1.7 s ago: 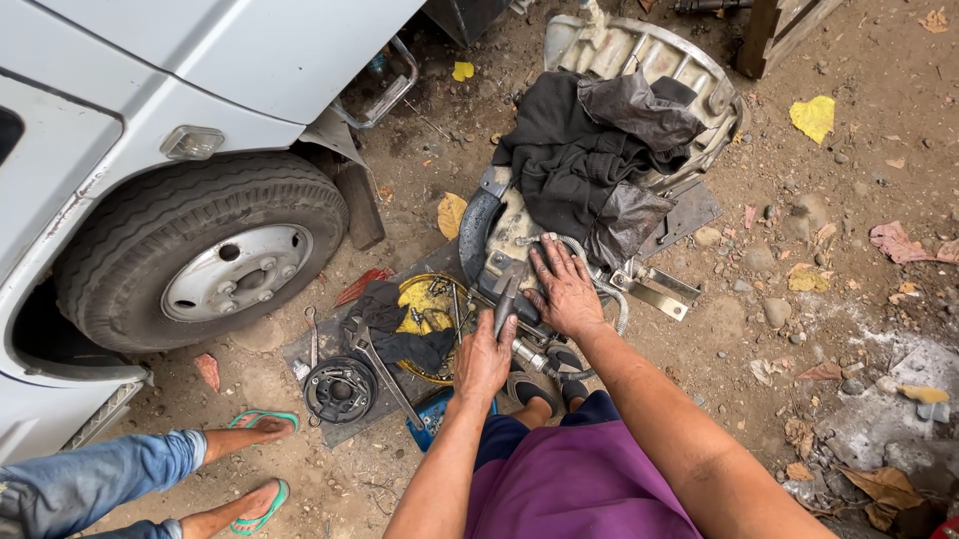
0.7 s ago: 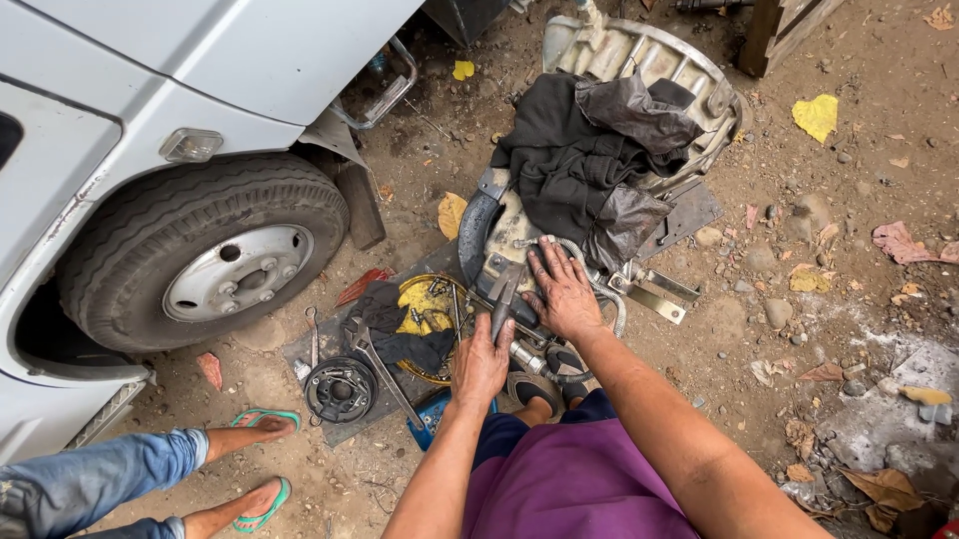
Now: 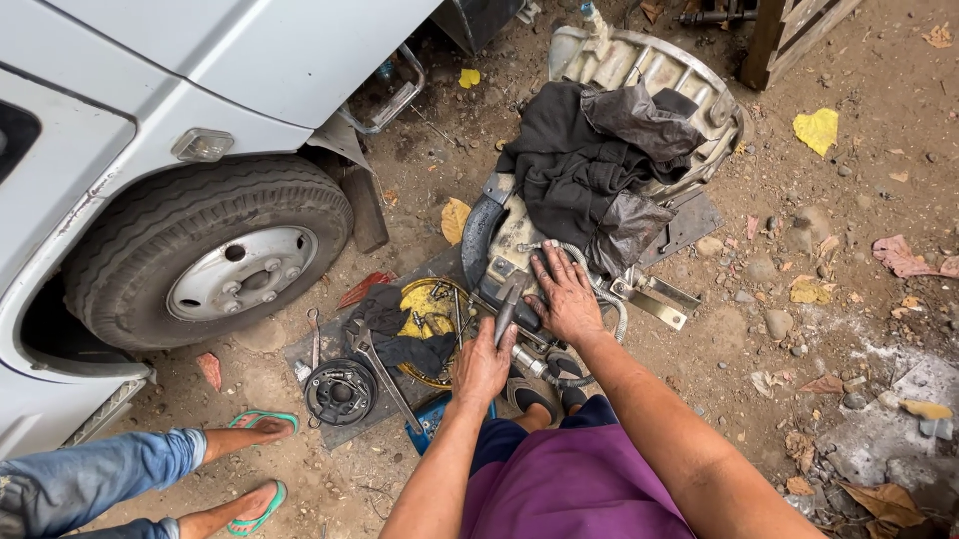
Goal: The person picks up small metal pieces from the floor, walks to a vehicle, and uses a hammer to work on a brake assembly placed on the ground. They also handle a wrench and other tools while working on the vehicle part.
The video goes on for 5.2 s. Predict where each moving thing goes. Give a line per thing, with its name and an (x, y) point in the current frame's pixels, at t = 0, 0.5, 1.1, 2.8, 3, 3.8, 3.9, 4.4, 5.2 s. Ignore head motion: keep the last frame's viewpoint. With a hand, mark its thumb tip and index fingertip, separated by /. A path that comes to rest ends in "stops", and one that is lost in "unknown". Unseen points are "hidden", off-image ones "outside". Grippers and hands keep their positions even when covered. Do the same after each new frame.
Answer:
steel claw hammer: (505, 313) (480, 334) (491, 381) hidden (503, 390) (508, 335) (509, 338) (507, 332) (511, 327)
left hand: (511, 330)/(502, 340) (496, 343)/(492, 357) (506, 392)/(499, 389) unknown
right hand: (527, 301)/(533, 258) (527, 292)/(536, 285) (546, 285)/(551, 283) (534, 305)/(538, 306) (533, 298)/(539, 299) (533, 308)/(541, 283) stops

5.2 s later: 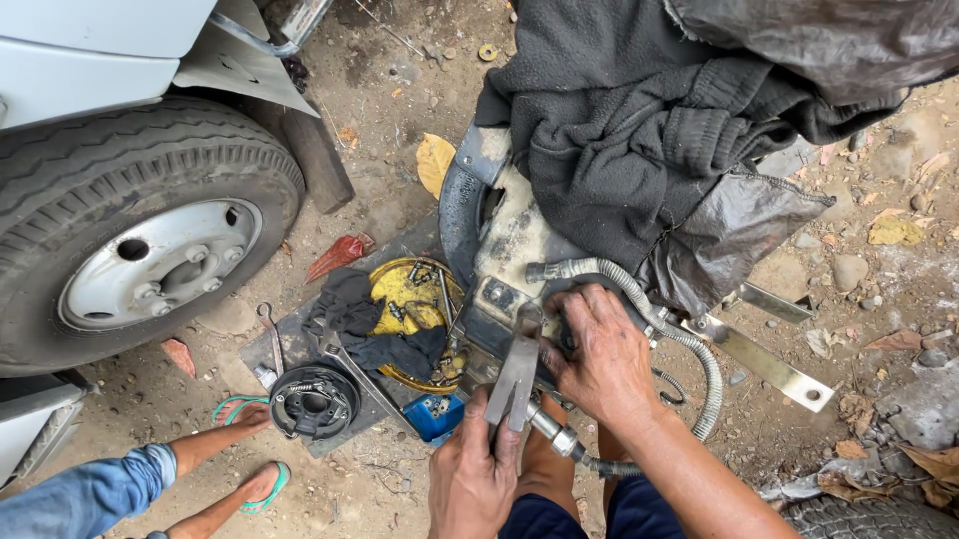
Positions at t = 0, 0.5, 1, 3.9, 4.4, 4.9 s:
steel claw hammer: (511, 388) (498, 385) (491, 378) (482, 441) (492, 406) (501, 389)
left hand: (511, 426)/(492, 390) (503, 423)/(486, 389) (506, 423)/(496, 411) (502, 481)/(479, 439) (508, 447)/(498, 428) (520, 432)/(511, 402)
right hand: (549, 349)/(554, 310) (541, 347)/(552, 310) (541, 347)/(553, 309) (556, 326)/(550, 319) (562, 339)/(564, 326) (565, 345)/(568, 324)

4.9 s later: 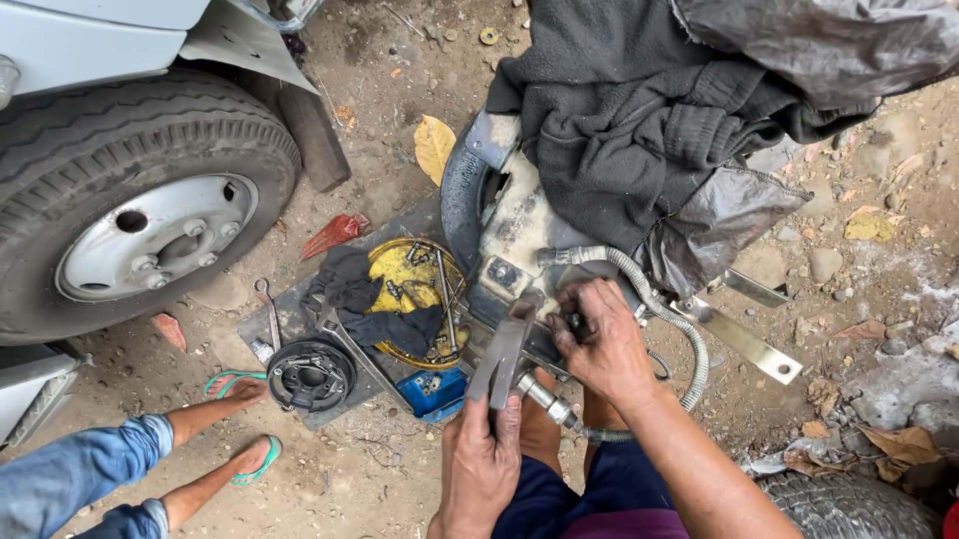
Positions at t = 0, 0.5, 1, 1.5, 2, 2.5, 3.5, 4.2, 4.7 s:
steel claw hammer: (499, 362) (509, 362) (517, 361) (515, 355) (468, 375) (495, 363) (513, 365) stops
left hand: (515, 402)/(507, 375) (515, 403)/(501, 368) (516, 394)/(499, 362) (515, 390)/(504, 362) (493, 409)/(490, 381) (514, 393)/(500, 354) (518, 389)/(501, 348) (519, 389)/(510, 360) (520, 393)/(507, 352)
right hand: (559, 324)/(563, 304) (558, 325)/(564, 304) (559, 324)/(564, 303) (558, 324)/(564, 301) (542, 314)/(549, 310) (561, 324)/(568, 299) stops

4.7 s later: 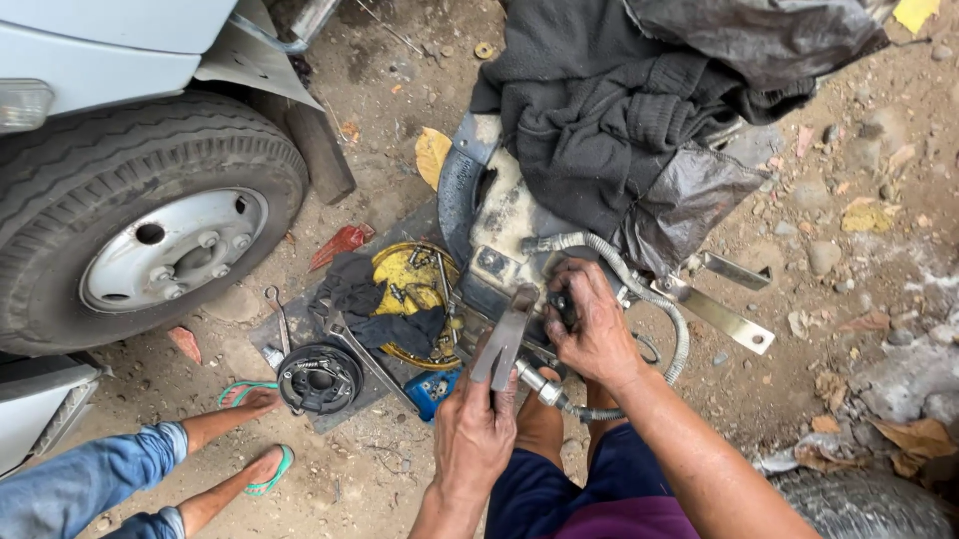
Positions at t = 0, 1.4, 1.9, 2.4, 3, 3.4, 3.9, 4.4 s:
steel claw hammer: (501, 347) hidden hidden (446, 451) (383, 428) (361, 356) stops
small metal bolt: hidden (559, 326) (548, 334) hidden hidden hidden hidden (453, 332)
right hand: (554, 314)/(555, 289) (568, 332)/(572, 322) (569, 330)/(559, 322) (535, 325)/(530, 333) (503, 462)/(520, 471) (494, 401)/(495, 401) (439, 341)/(443, 343) (451, 330)/(450, 328)

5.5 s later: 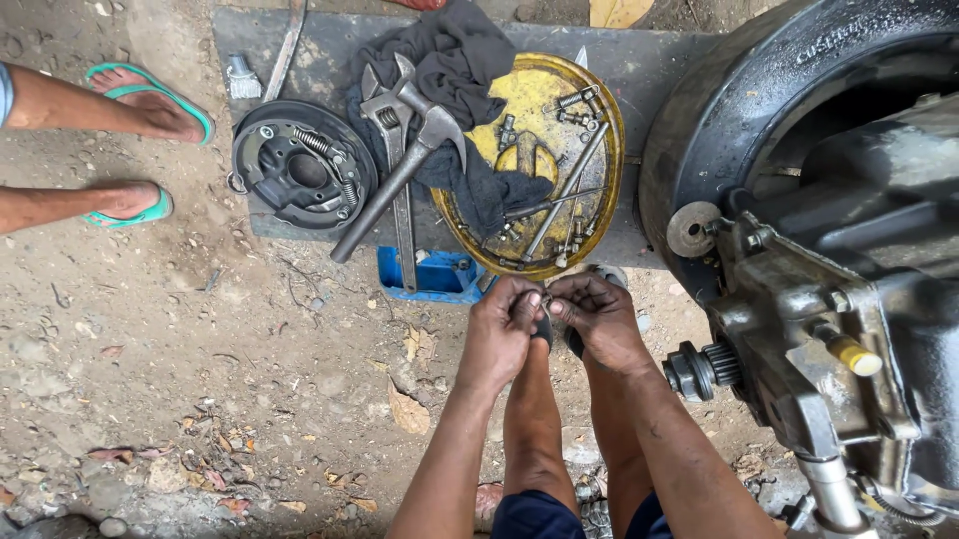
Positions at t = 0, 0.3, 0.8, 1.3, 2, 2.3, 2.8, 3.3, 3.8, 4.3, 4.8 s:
small metal bolt: (548, 302) (556, 329) outside outside hidden hidden hidden hidden hidden hidden hidden
small silver nut: (539, 304) (553, 351) outside hidden hidden hidden hidden hidden hidden hidden hidden
left hand: (535, 295)/(543, 296) (544, 330)/(551, 333) outside unknown
right hand: (548, 306)/(553, 291) (551, 338)/(553, 322) outside unknown

